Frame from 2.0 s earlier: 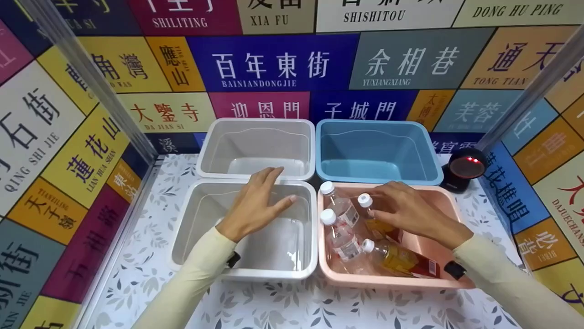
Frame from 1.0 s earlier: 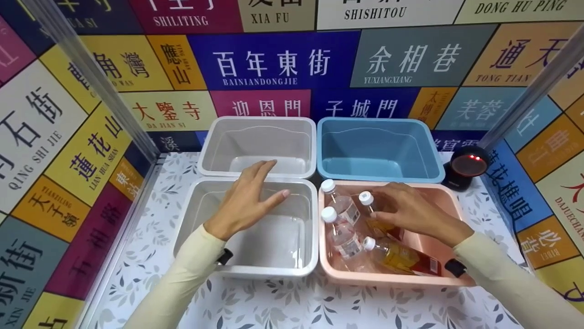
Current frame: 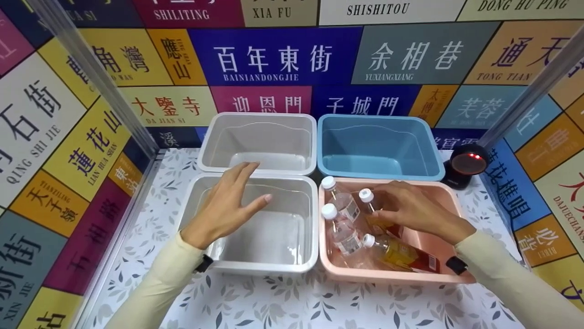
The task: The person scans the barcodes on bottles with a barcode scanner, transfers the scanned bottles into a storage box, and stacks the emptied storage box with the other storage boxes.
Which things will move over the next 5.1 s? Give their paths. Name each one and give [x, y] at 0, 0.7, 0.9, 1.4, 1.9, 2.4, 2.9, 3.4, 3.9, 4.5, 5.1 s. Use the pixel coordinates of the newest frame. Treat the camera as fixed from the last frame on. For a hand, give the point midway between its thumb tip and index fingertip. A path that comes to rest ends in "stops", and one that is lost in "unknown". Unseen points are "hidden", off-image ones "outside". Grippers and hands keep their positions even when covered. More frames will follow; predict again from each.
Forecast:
left hand: [270, 174] [255, 182] [250, 184] [235, 193] [222, 201] [215, 206] [208, 212] [200, 216] [197, 221] [197, 221] unknown

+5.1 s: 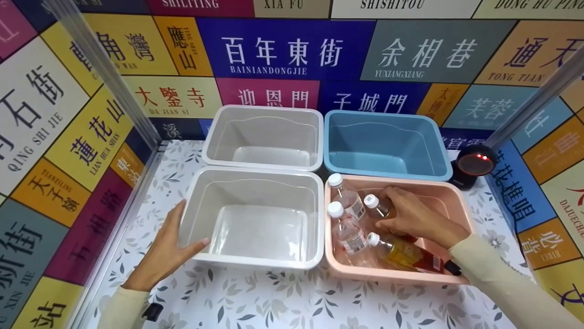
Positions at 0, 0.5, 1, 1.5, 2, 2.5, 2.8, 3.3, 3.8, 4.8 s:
amber tea bottle with white cap and red-yellow label: [389, 218] [391, 220] [393, 222] [394, 222] [395, 220] [397, 218] [397, 216] [402, 212] [413, 211] [430, 204]
right hand: [382, 208] [381, 213] [380, 214] [382, 213] [386, 209] [386, 204] [388, 203] [396, 197] [410, 197] [437, 187]

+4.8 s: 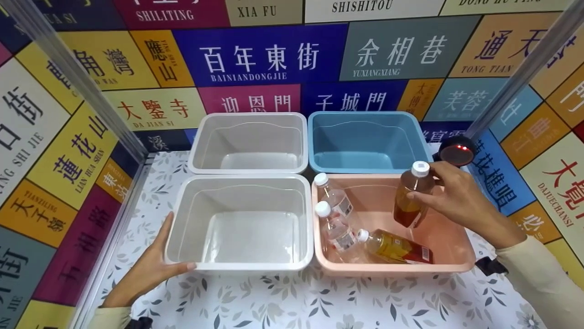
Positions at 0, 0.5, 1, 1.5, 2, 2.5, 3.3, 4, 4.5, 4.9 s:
amber tea bottle with white cap and red-yellow label: [412, 196] [423, 191] [432, 186] [438, 181] [446, 172] [457, 166] [477, 154] [479, 162] [477, 167] [476, 169]
right hand: [418, 179] [431, 174] [443, 167] [453, 165] [465, 155] [480, 146] [504, 134] [505, 140] [501, 147] [500, 150]

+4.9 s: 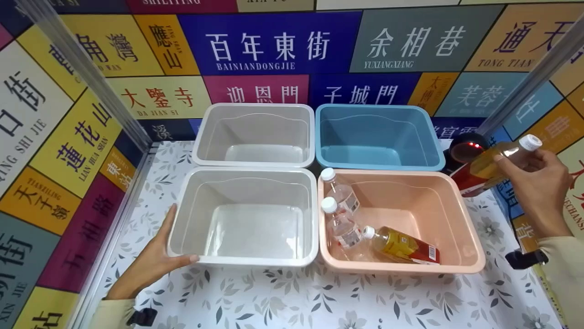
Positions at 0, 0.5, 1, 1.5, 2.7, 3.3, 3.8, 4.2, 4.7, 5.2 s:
right hand: [516, 148] [514, 150] [510, 153] [510, 157] [504, 156] [500, 155] [496, 155] [494, 154] [501, 149] [506, 147]

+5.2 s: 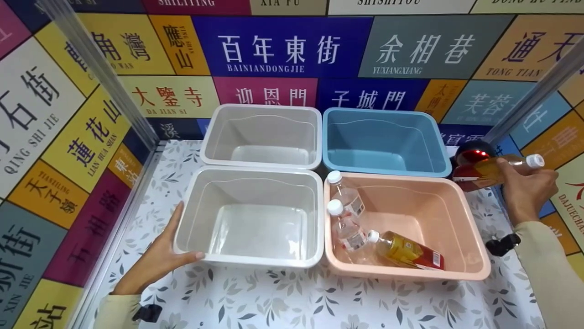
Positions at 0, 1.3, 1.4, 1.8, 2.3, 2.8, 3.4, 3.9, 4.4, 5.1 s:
amber tea bottle with white cap and red-yellow label: [492, 172] [500, 167] [502, 167] [505, 167] [494, 170] [489, 172] [493, 168] [492, 169] [484, 166] [480, 158]
right hand: [513, 156] [533, 154] [534, 154] [541, 153] [519, 154] [509, 156] [513, 150] [510, 153] [505, 150] [503, 143]

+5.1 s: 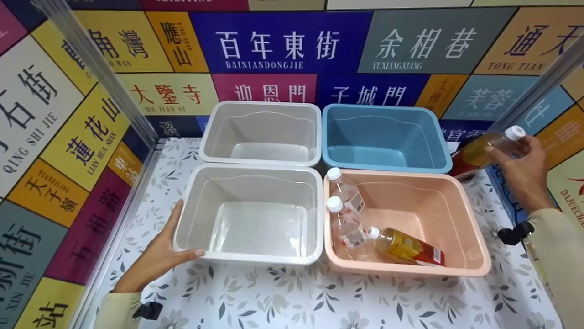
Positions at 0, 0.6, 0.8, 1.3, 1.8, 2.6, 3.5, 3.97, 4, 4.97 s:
amber tea bottle with white cap and red-yellow label: [481, 154] [488, 143] [488, 139] [486, 135] [476, 131] [457, 132] [440, 137] [428, 139] [428, 139] [410, 148]
right hand: [505, 138] [513, 125] [515, 121] [512, 114] [498, 111] [473, 116] [449, 120] [434, 126] [433, 126] [408, 137]

